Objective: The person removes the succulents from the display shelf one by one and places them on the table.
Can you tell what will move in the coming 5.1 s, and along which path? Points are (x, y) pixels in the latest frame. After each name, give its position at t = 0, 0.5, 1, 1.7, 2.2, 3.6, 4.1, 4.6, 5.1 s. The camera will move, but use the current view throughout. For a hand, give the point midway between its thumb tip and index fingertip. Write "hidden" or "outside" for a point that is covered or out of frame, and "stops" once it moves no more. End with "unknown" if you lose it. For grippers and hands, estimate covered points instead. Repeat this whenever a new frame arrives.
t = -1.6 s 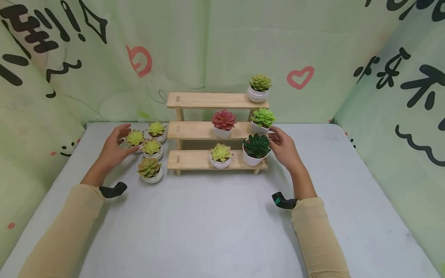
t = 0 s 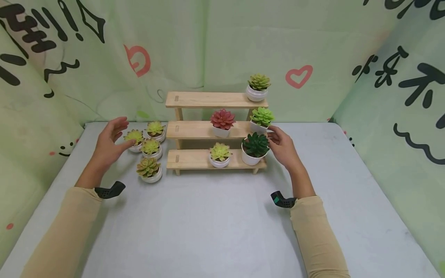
left hand: (139, 129) (140, 128) (144, 127) (152, 125) (155, 124) (168, 123) (174, 123) (183, 122) (191, 120)

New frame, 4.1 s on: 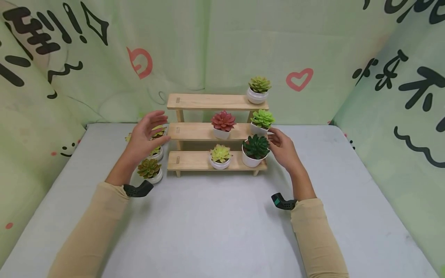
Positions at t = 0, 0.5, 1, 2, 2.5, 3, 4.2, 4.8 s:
left hand: (175, 124) (184, 123) (192, 122) (202, 122) (206, 123) (209, 123) (217, 123) (221, 122)

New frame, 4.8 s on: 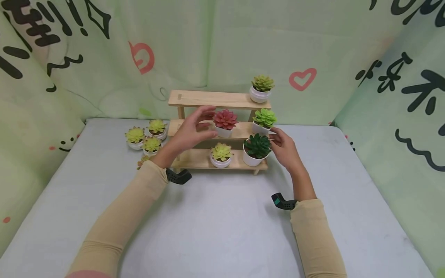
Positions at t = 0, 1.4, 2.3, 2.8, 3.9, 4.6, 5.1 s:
red succulent in white pot: (225, 123) (225, 122) (224, 123) (224, 123) (219, 121) (210, 120) (206, 119)
left hand: (223, 121) (230, 121) (232, 121) (233, 121) (227, 119) (219, 117) (215, 116)

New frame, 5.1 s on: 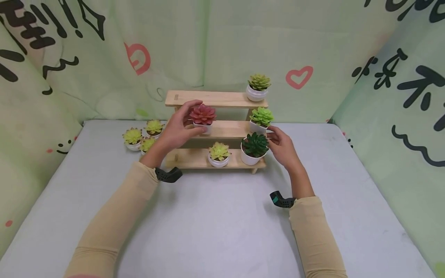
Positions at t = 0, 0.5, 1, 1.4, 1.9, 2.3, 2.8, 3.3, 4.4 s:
red succulent in white pot: (203, 119) (197, 118) (189, 119) (182, 120) (175, 120) (168, 122) (158, 125) (147, 129) (131, 134)
left hand: (212, 116) (206, 115) (198, 115) (192, 116) (184, 116) (178, 118) (169, 121) (158, 125) (144, 131)

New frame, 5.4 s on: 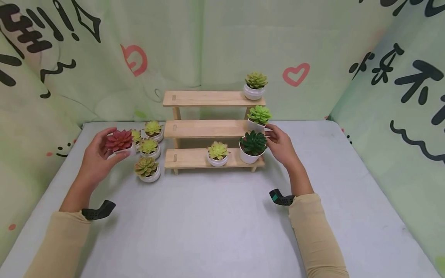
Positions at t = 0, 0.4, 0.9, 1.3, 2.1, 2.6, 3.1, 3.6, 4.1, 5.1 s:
red succulent in white pot: (120, 144) (119, 146) (119, 151) (122, 155) (126, 160) stops
left hand: (132, 138) (131, 140) (131, 145) (135, 150) (138, 155) (138, 157) (135, 155) (132, 149) (134, 144) (154, 146)

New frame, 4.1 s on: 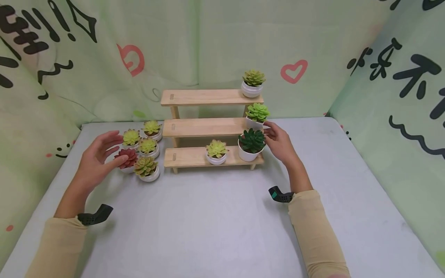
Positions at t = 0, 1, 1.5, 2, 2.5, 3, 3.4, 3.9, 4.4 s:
left hand: (133, 143) (152, 145) (158, 147) (162, 147) (167, 148) (174, 148) (177, 149) (184, 150) (189, 150)

